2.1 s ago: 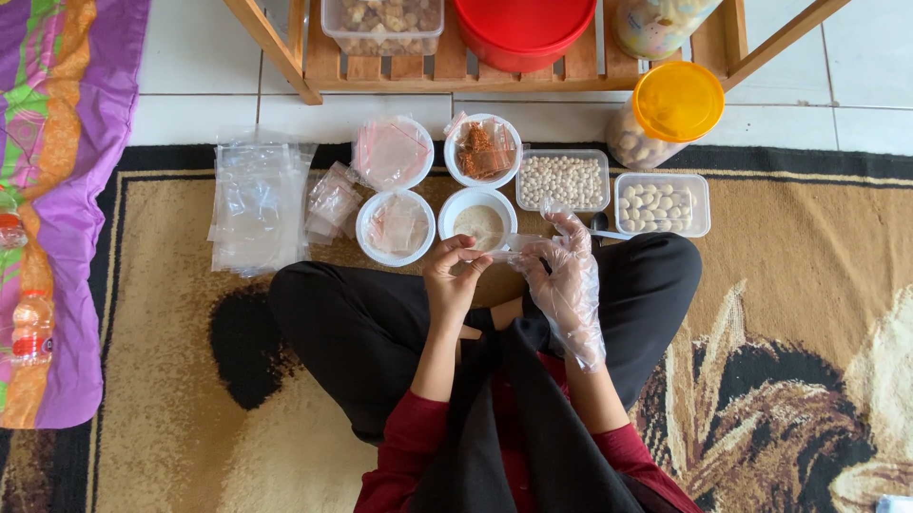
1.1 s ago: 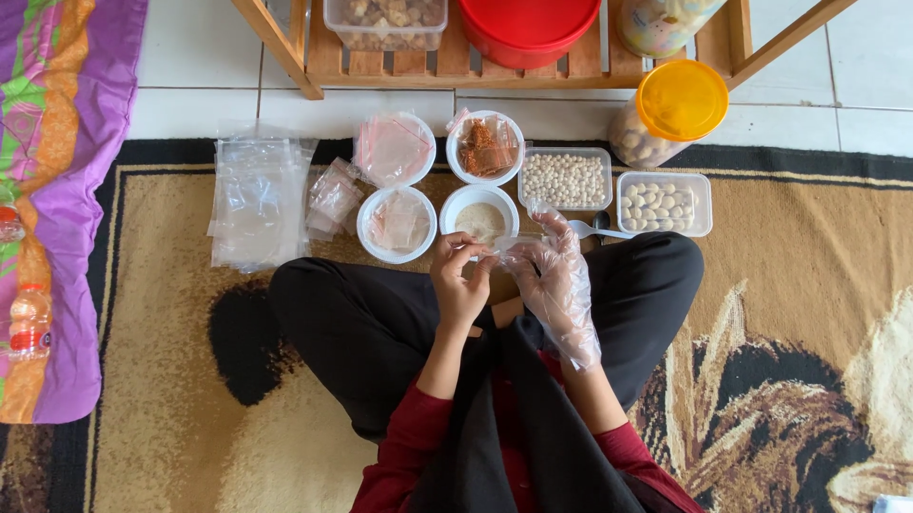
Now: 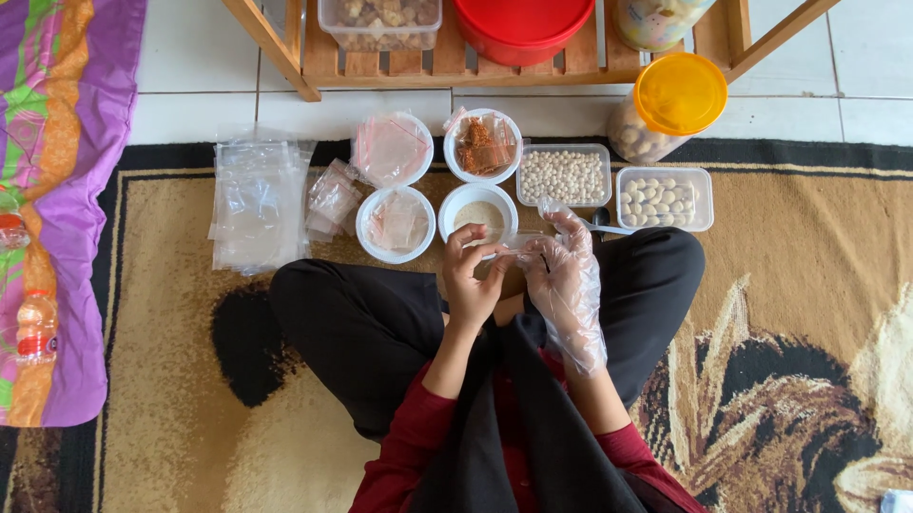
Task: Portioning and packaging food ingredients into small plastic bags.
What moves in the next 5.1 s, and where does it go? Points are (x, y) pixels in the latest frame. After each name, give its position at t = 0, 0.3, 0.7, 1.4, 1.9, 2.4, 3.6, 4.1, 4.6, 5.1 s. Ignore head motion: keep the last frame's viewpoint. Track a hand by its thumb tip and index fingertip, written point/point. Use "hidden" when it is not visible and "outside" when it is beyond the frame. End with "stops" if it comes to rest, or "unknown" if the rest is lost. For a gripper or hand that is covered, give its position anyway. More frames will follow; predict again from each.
small plastic bag of white powder: (516, 249) (513, 253) (516, 249) (514, 250) (512, 247) (518, 244) (501, 249) (506, 248) (510, 254) (488, 258)
left hand: (511, 250)/(504, 251) (506, 256)/(499, 258) (504, 253)/(499, 251) (500, 251)/(494, 255) (506, 253)/(502, 252) (509, 255)/(504, 252) (491, 248)/(481, 241) (497, 249)/(495, 246) (506, 250)/(507, 251) (479, 245)/(477, 247)
right hand: (528, 255)/(529, 255) (519, 255)/(527, 256) (528, 253)/(535, 255) (531, 255)/(532, 256) (523, 254)/(532, 253) (525, 246)/(529, 241) (513, 252)/(518, 237) (510, 260)/(517, 248) (509, 258)/(516, 254) (544, 244)/(551, 249)

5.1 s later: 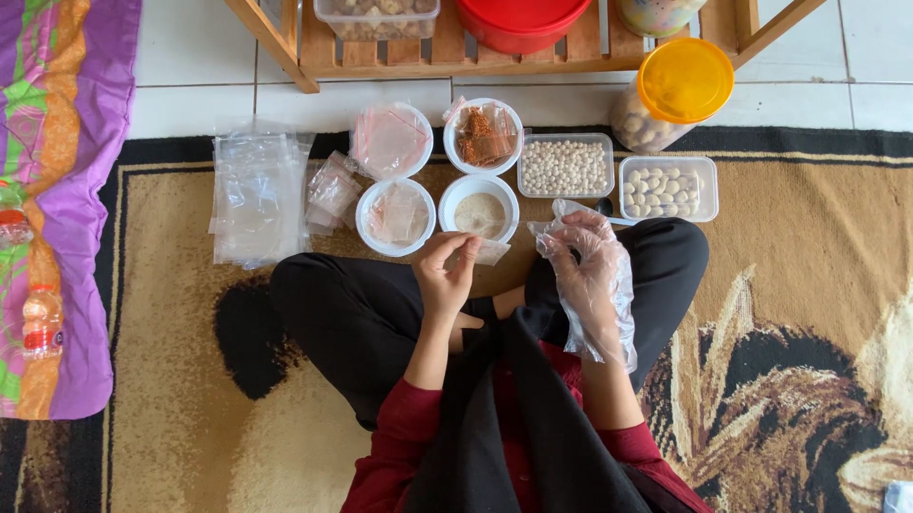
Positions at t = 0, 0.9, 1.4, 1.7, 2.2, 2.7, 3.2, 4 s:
small plastic bag of white powder: (489, 251) (513, 251) (467, 241) (393, 203) (396, 208) (400, 200) (397, 206) (392, 216)
small plastic bag of chili powder: hidden hidden hidden hidden hidden (487, 137) (483, 131) (511, 231)
left hand: (479, 238)/(478, 240) (500, 247)/(500, 246) (466, 238)/(466, 237) (391, 196)/(386, 194) (379, 199)/(371, 194) (400, 193)/(396, 183) (422, 181)/(421, 177) (511, 238)/(506, 228)
right hand: (545, 237)/(553, 242) (521, 250)/(527, 256) (502, 243)/(509, 228) (514, 231)/(524, 213) (519, 180)/(524, 168) (497, 125)/(504, 115) (493, 136)/(483, 122) (518, 221)/(555, 179)

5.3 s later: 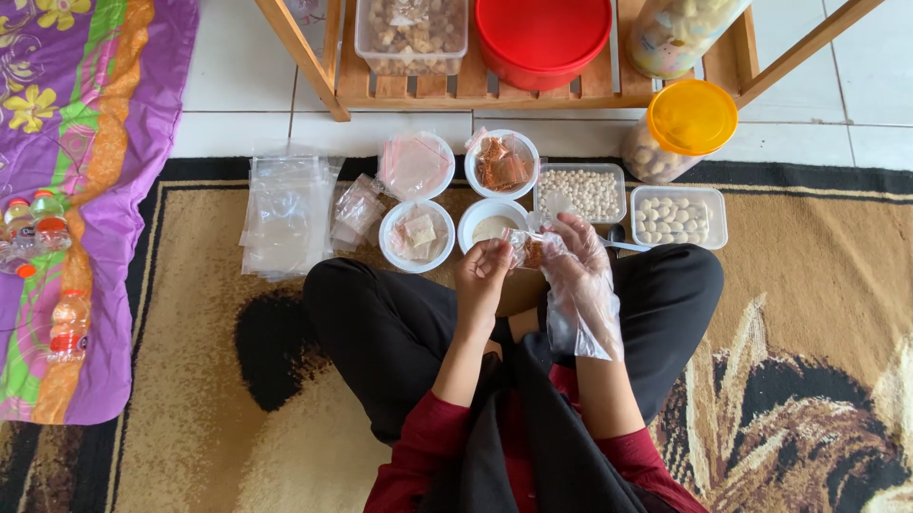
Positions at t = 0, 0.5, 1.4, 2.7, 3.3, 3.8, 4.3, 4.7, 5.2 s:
left hand: (511, 247)/(507, 244) (505, 246)/(500, 240) (499, 247)/(494, 243) (519, 262)/(515, 261) (514, 262)/(512, 254) (518, 263)/(517, 260) (523, 268)/(523, 267) (534, 267)/(533, 256) (535, 261)/(534, 259)
right hand: (546, 240)/(561, 216) (524, 270)/(547, 218) (517, 251)/(535, 213) (517, 284)/(511, 269) (517, 260)/(521, 245) (521, 262)/(526, 264) (539, 254)/(543, 257) (545, 252)/(549, 253) (533, 260)/(537, 268)

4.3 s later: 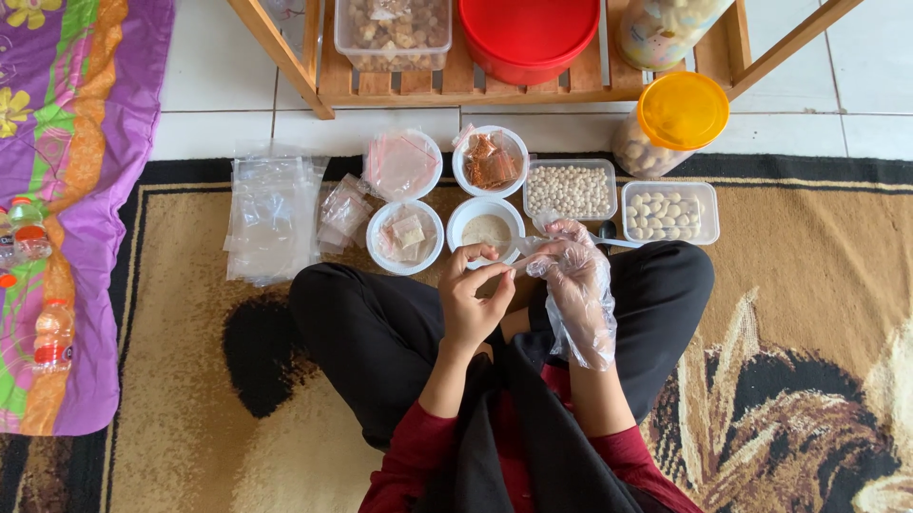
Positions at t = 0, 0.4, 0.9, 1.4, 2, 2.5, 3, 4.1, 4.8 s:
small plastic bag of chili powder: (525, 262) (528, 257) (525, 260) (534, 270) (534, 255) (514, 257) (502, 258) stops
left hand: (510, 272)/(511, 271) (522, 271)/(520, 260) (522, 265)/(521, 263) (521, 268)/(519, 271) (519, 270)/(509, 257) (514, 267)/(499, 250) (506, 262)/(494, 242) (501, 253)/(492, 251) (499, 254)/(494, 249)
right hand: (527, 257)/(532, 260) (532, 256)/(537, 256) (520, 266)/(523, 273) (540, 267)/(537, 270) (531, 255)/(558, 211) (515, 250)/(510, 249) (511, 271)/(517, 259) (518, 254)/(539, 217) (504, 262)/(522, 220)

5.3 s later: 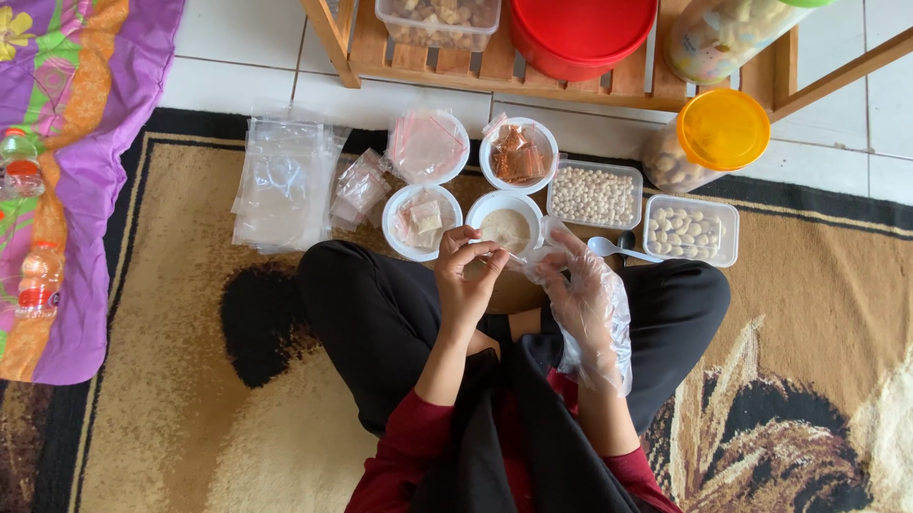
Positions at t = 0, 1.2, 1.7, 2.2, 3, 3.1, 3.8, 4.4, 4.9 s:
small plastic bag of chili powder: (522, 259) (430, 221) stops
small empty clear plastic bag: hidden (361, 176) (361, 176) (354, 181) (362, 181) (358, 178) (365, 181) (492, 236) (518, 235)
left hand: (506, 252)/(499, 251) (361, 193)/(361, 186) (335, 189)/(326, 181) (339, 188)/(336, 177) (373, 216)/(371, 218) (369, 211)/(366, 213) (352, 203)/(359, 195) (482, 222)/(481, 219) (521, 261)/(522, 222)
right hand: (536, 269)/(550, 234) (434, 217)/(424, 192) (410, 184)/(400, 166) (365, 168)/(366, 167) (413, 152)/(417, 151) (432, 157)/(433, 159) (523, 211)/(527, 191) (501, 240)/(514, 200) (516, 248)/(527, 215)

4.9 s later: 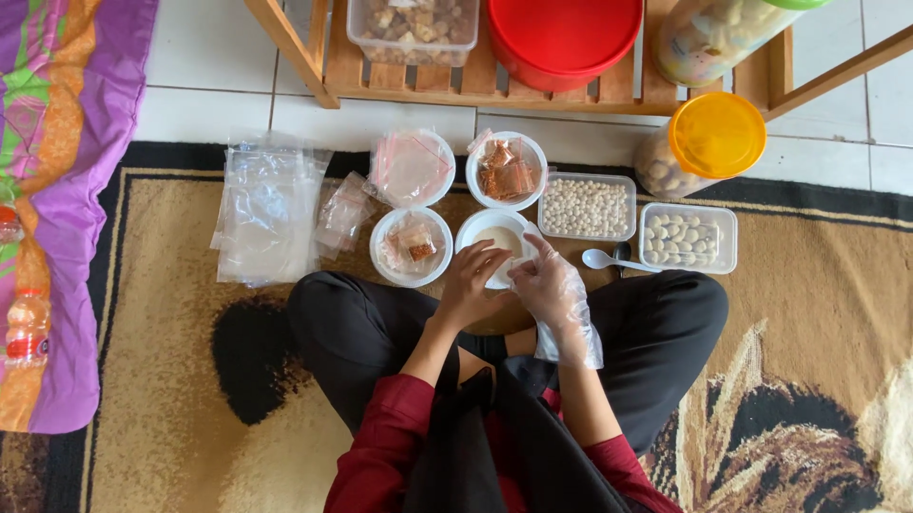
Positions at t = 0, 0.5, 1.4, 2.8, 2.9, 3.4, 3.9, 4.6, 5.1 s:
small empty clear plastic bag: (511, 262) (514, 265) (492, 268) (495, 265) (496, 266) (496, 304) (493, 330) (512, 351) (510, 344)
clear rectangular container lid: (586, 207) (586, 207) (589, 218) (696, 145) stops
pale blue plastic spoon: (612, 262) (612, 262) (612, 262) (612, 262) (612, 262) (607, 259) (592, 247) (576, 258) (592, 258)
left hand: (515, 291)/(514, 252) (520, 294)/(511, 257) (513, 285)/(502, 252) (513, 278)/(503, 251) (514, 278)/(505, 252) (517, 311)/(506, 283) (511, 340)/(501, 312) (532, 364)/(521, 332) (530, 356)/(519, 327)
right hand: (509, 276)/(519, 240) (527, 267)/(540, 227) (575, 263)/(559, 191) (666, 187)/(692, 102) (664, 168)/(684, 107) (617, 245)/(623, 240) (601, 244)/(595, 251) (580, 253)/(573, 264) (606, 263)/(613, 268)

